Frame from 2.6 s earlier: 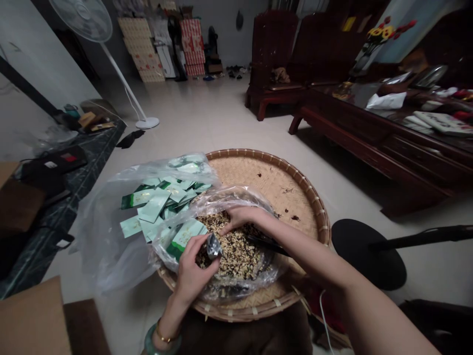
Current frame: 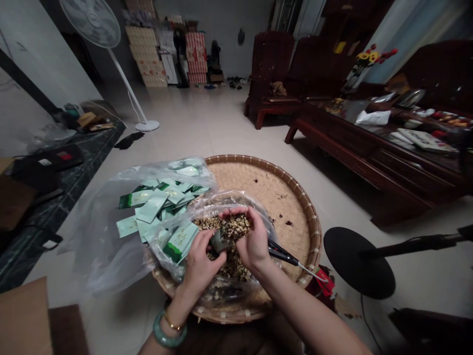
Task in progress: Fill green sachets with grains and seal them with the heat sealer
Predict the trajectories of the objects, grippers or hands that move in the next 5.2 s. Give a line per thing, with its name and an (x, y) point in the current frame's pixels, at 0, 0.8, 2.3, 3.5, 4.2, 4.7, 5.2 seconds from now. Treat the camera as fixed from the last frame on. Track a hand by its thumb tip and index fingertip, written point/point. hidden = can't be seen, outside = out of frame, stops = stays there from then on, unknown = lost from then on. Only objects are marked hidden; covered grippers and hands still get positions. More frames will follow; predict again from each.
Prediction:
green sachet: (217, 244) (217, 243) (215, 243) (205, 241) (209, 243) (212, 245) (212, 245)
left hand: (220, 249)/(220, 230) (220, 247)/(216, 229) (218, 247)/(213, 227) (205, 241)/(204, 222) (201, 243)/(209, 238) (203, 250)/(212, 251) (207, 253)/(213, 254)
right hand: (249, 207)/(236, 213) (247, 220)/(222, 214) (222, 240)/(216, 226) (219, 248)/(211, 247) (217, 246)/(215, 224) (224, 256)/(214, 251) (219, 254)/(212, 254)

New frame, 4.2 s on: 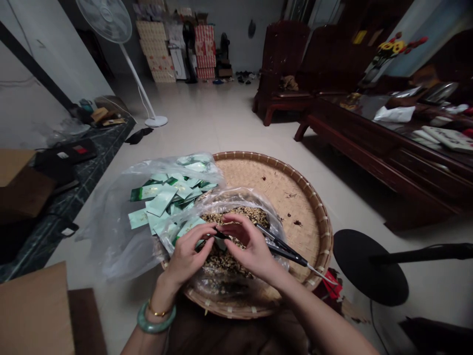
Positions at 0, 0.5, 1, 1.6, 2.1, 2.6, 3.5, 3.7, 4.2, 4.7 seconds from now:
left hand: (210, 238)/(218, 234) (211, 245)/(220, 247) (215, 248)/(221, 249) (216, 235)/(223, 232) (215, 233)/(223, 225) (217, 234)/(225, 225) (215, 236)/(222, 235) (215, 236)/(221, 236) stops
right hand: (226, 242)/(224, 220) (233, 252)/(223, 247) (228, 250)/(221, 250) (240, 205)/(238, 201) (235, 205)/(233, 201) (245, 211)/(237, 207) (236, 223)/(235, 218) (226, 229)/(221, 225) (228, 237)/(214, 230) (226, 250)/(217, 218)

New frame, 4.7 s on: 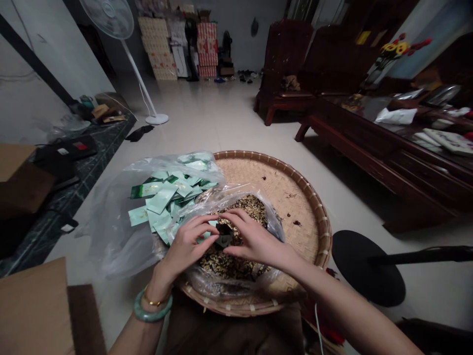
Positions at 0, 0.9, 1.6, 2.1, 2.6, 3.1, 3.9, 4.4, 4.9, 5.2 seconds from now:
green sachet: (223, 238) (219, 233) (229, 225) (225, 244) (224, 245) (230, 241) (230, 253) (232, 255) stops
left hand: (214, 234)/(218, 235) (219, 224)/(217, 220) (229, 240)/(226, 229) (225, 245)/(236, 241) (228, 251)/(228, 252) (241, 256)/(236, 247) (232, 230)/(229, 231) (244, 241)/(240, 236) (250, 247)/(246, 241) (250, 249)/(246, 241)
right hand: (226, 248)/(217, 217) (230, 229)/(228, 227) (245, 218)/(247, 227) (237, 259)/(232, 255) (226, 255)/(229, 247) (236, 235)/(235, 228) (236, 231)/(238, 233) (236, 235)/(238, 237) (265, 247)/(263, 228) (268, 248)/(266, 231)

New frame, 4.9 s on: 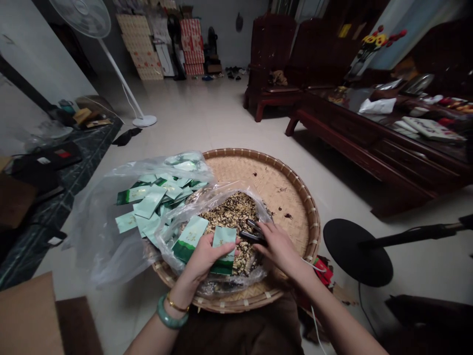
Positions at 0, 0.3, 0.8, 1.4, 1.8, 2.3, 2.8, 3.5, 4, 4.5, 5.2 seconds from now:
green sachet: (223, 249) (224, 251) (231, 258) (231, 255) (229, 251) (229, 250) (228, 253) (229, 258) (193, 228) (153, 205) (153, 205)
black handheld heat sealer: (260, 235) (261, 233) (250, 239) (246, 236) (252, 236) (250, 233) (245, 233) (271, 239) stops
left hand: (238, 244)/(236, 238) (238, 246)/(236, 239) (243, 254)/(242, 247) (243, 252)/(240, 248) (242, 250)/(238, 247) (240, 247)/(236, 245) (240, 247)/(237, 242) (234, 234)/(234, 236) (171, 218)/(174, 211) (194, 235)/(192, 225) (187, 235)/(188, 227)
right hand: (256, 243)/(254, 224) (259, 244)/(257, 227) (245, 257)/(239, 234) (244, 246)/(240, 234) (248, 248)/(244, 231) (246, 245)/(242, 228) (241, 243)/(238, 230) (233, 237)/(237, 239) (246, 225)/(240, 227) (242, 237)/(236, 235) (230, 244)/(222, 243)

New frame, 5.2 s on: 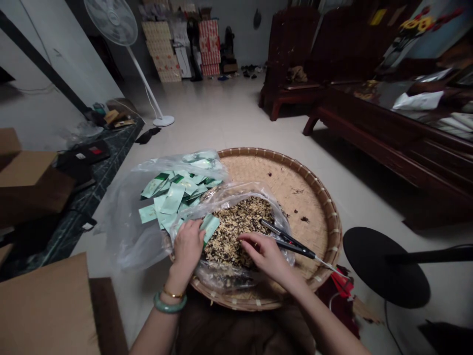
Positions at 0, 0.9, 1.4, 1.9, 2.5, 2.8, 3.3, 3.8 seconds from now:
green sachet: (208, 228) (208, 231) (208, 229) (207, 229) (211, 228) (217, 246) (233, 247) (247, 241)
left hand: (202, 230)/(203, 222) (206, 228)/(206, 222) (205, 229)/(205, 222) (205, 228)/(204, 220) (208, 228)/(210, 223) (220, 235)/(220, 237) (236, 244)/(235, 246) (235, 247)/(237, 242)
right hand: (244, 243)/(236, 241) (220, 233)/(214, 218) (222, 230)/(216, 219) (221, 231)/(214, 219) (223, 229)/(218, 227) (230, 235)/(220, 223) (245, 236)/(242, 235) (249, 242)/(247, 243)

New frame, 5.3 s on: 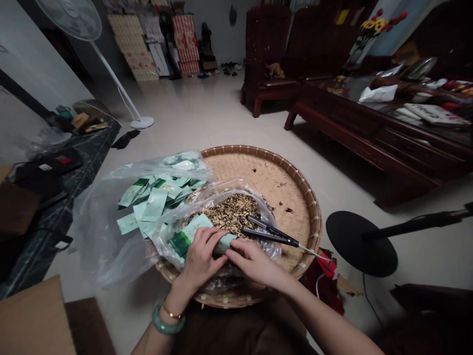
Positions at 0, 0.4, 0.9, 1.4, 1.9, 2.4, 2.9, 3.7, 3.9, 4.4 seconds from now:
green sachet: (225, 243) (211, 237) (188, 227) (183, 228) (183, 226) (186, 228) (193, 233) (217, 233) stops
left hand: (224, 250)/(228, 232) (214, 245)/(210, 229) (194, 227)/(191, 217) (187, 224)/(183, 216) (186, 225)/(181, 215) (197, 235)/(187, 219) (202, 241)/(191, 223) (221, 239)/(215, 222) (226, 236)/(219, 219) (226, 235)/(217, 217)
right hand: (226, 252)/(229, 263) (243, 225)/(235, 211) (212, 221)/(217, 209) (196, 256)/(196, 223) (191, 240)/(191, 224) (201, 237)/(199, 225) (205, 234)/(206, 228) (253, 191)/(243, 198) (251, 187)/(239, 191) (239, 194)/(217, 203)

